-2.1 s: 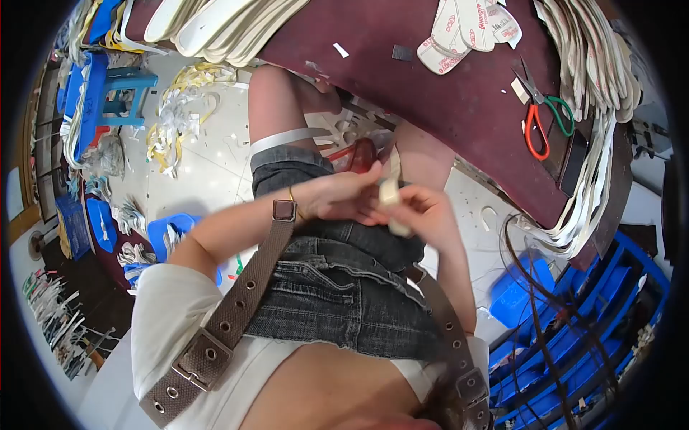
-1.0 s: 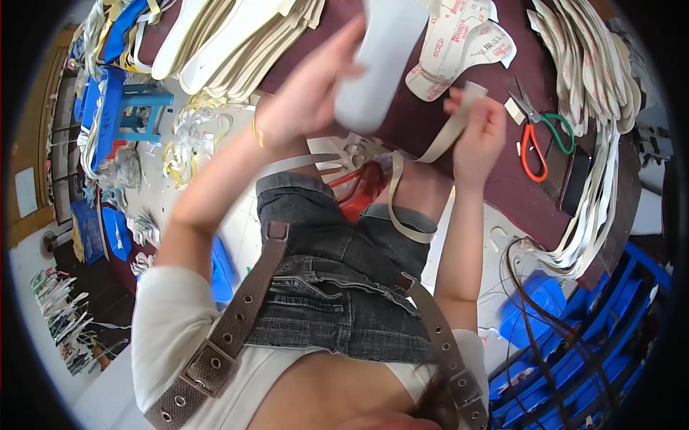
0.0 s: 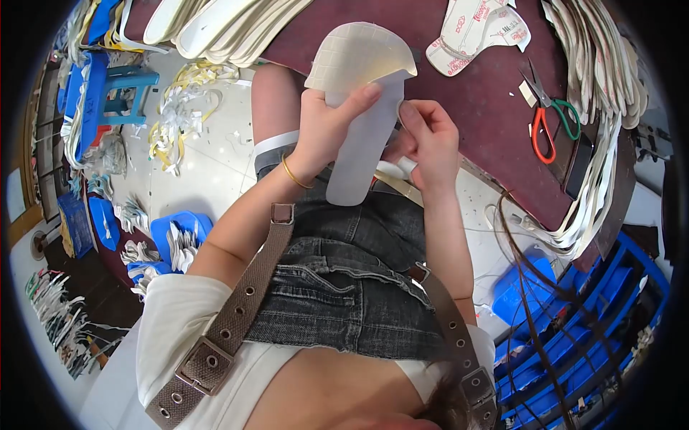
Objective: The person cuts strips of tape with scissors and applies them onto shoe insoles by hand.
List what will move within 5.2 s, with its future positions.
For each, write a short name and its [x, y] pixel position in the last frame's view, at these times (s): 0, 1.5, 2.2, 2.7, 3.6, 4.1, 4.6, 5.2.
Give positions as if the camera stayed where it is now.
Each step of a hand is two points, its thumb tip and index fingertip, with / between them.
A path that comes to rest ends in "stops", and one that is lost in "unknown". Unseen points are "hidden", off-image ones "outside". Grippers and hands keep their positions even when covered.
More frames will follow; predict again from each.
scissors with red and green handles: [547, 111] [547, 111] [547, 111] [547, 111] [540, 111] [417, 192] [538, 88] [538, 88]
grey insole with cream toe and printed back: [363, 111] [363, 128] [411, 118] [413, 108] [325, 85] [358, 122] [340, 84] [421, 124]
cream tape strip: [398, 181] [455, 128] [448, 25] [396, 35] [417, 100] [440, 115] [321, 11] [454, 5]
left hand: [378, 87]/[374, 73] [416, 150]/[407, 138] [464, 71]/[462, 78] [427, 40]/[478, 58] [306, 36]/[352, 45] [334, 62]/[377, 70] [376, 78]/[381, 44] [439, 77]/[464, 86]
right hand: [405, 109]/[403, 110] [431, 137]/[437, 123] [465, 116]/[461, 115] [464, 99]/[452, 88] [551, 136]/[558, 122] [408, 191]/[397, 158] [446, 153]/[471, 142] [419, 160]/[409, 182]

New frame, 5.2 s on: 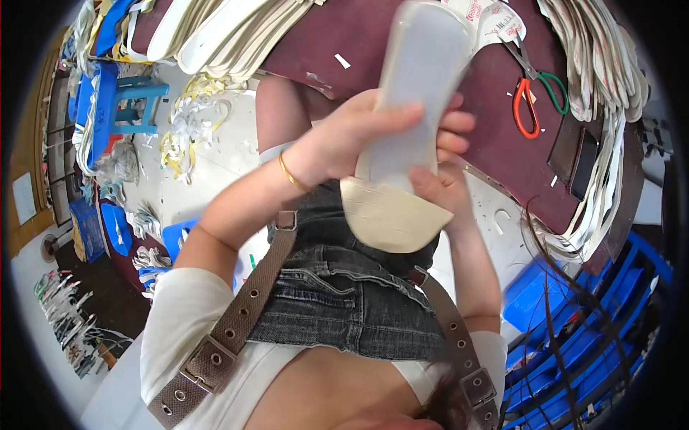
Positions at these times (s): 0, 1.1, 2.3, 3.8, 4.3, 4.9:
grey insole with cream toe and printed back: [409, 129] [444, 126] [463, 35] stops
grey insole with cream toe and printed back: hidden hidden [482, 27] [353, 103] [357, 95] [378, 57]
cream tape strip: hidden hidden [434, 98] [415, 168] [404, 171] [399, 177]
left hand: [414, 80]/[447, 88] [419, 100]/[436, 115] [428, 99]/[431, 110] [369, 62]/[372, 62] [375, 79]/[377, 65] [402, 83]/[400, 74]
right hand: [409, 165]/[400, 187] [489, 118]/[471, 96] [435, 128]/[427, 114] [438, 93]/[419, 92] [403, 100]/[407, 100] [425, 57]/[418, 72]

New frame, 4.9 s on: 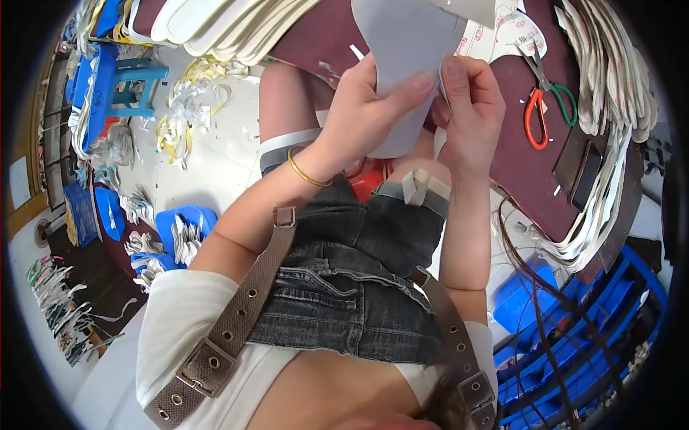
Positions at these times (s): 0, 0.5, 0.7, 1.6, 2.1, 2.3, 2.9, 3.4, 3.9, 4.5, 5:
scissors with red and green handles: [544, 95] [544, 95] [544, 95] [544, 95] [544, 95] [544, 95] [546, 98] [540, 174] [464, 130] [574, 134] [574, 134]
grey insole with cream toe and printed back: [407, 54] [411, 56] [429, 100] [411, 127] [391, 109] [396, 109] [360, 42] [363, 20] [380, 40] [386, 46] [448, 114]
cream tape strip: [418, 181] [416, 178] [488, 184] [424, 144] [416, 134] [433, 117] [478, 70] [487, 73] [501, 83] [508, 83] [508, 83]
left hand: [430, 85]/[425, 74] [420, 37]/[435, 51] [450, 113]/[457, 127] [449, 77]/[451, 84] [379, 52]/[460, 86] [396, 50]/[465, 95] [349, 3]/[393, 6] outside outside/[428, 3] [434, 31]/[430, 7] [477, 77]/[499, 88]
right hand: [456, 60]/[445, 74] [428, 131]/[439, 123] [488, 146]/[497, 135] [451, 122]/[447, 123] [457, 136]/[444, 130] [440, 164]/[431, 166] [543, 119]/[558, 116] [526, 182]/[552, 169] [465, 138]/[438, 117] [477, 149]/[487, 141] [450, 152]/[436, 172]

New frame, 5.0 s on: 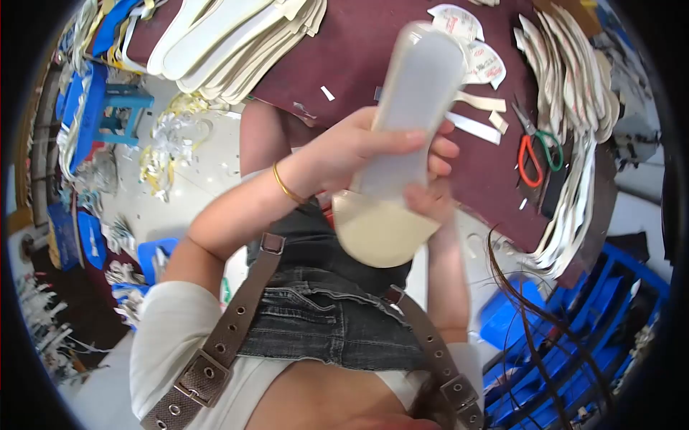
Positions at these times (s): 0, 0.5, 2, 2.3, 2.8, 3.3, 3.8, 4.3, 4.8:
grey insole with cream toe and printed back: [454, 24] [454, 24] [454, 24] [454, 24] [454, 24] [454, 24] [454, 24] [429, 34] outside
grey insole with cream toe and printed back: [407, 145] [415, 211] [453, 65] [453, 65] [453, 65] [453, 65] [453, 65] [458, 44] outside
cream tape strip: [472, 114] [472, 114] [449, 109] [384, 178] [445, 145] [429, 146] [422, 144] [435, 141] [432, 141]
left hand: [418, 111]/[444, 117] [396, 113]/[409, 94] [364, 111]/[355, 107] [406, 128]/[419, 140] [393, 195]/[405, 191] [371, 201]/[386, 199] [363, 204]/[376, 202] [452, 71]/[433, 35] [436, 45]/outside
right hand: [405, 178]/[395, 197] [405, 186]/[379, 177] [428, 121]/[436, 129] [398, 194]/[398, 184] [510, 85]/[505, 82] [493, 77]/[487, 76] [487, 77]/[484, 75] [477, 80]/[480, 72] [464, 66]/[466, 70]

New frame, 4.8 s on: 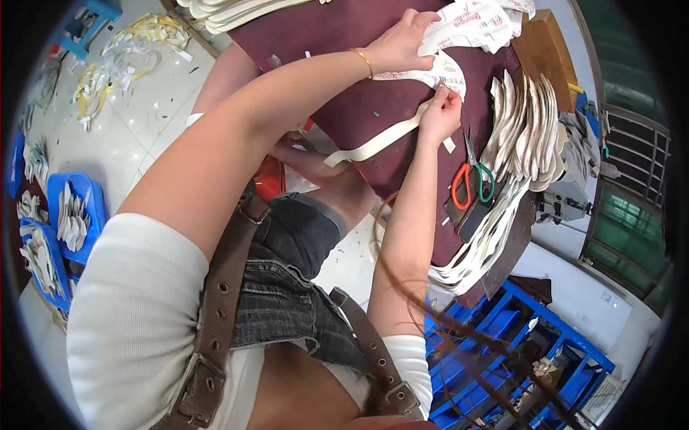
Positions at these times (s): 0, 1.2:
grey insole with cream toe and printed back: [468, 18] outside
grey insole with cream toe and printed back: [468, 30] [483, 8]
grey insole with cream toe and printed back: [428, 73] [332, 109]
cream tape strip: [382, 141] [343, 189]
left hand: [431, 61]/[435, 17] [348, 101]/[354, 100]
right hand: [442, 88]/[441, 92] [384, 128]/[371, 120]

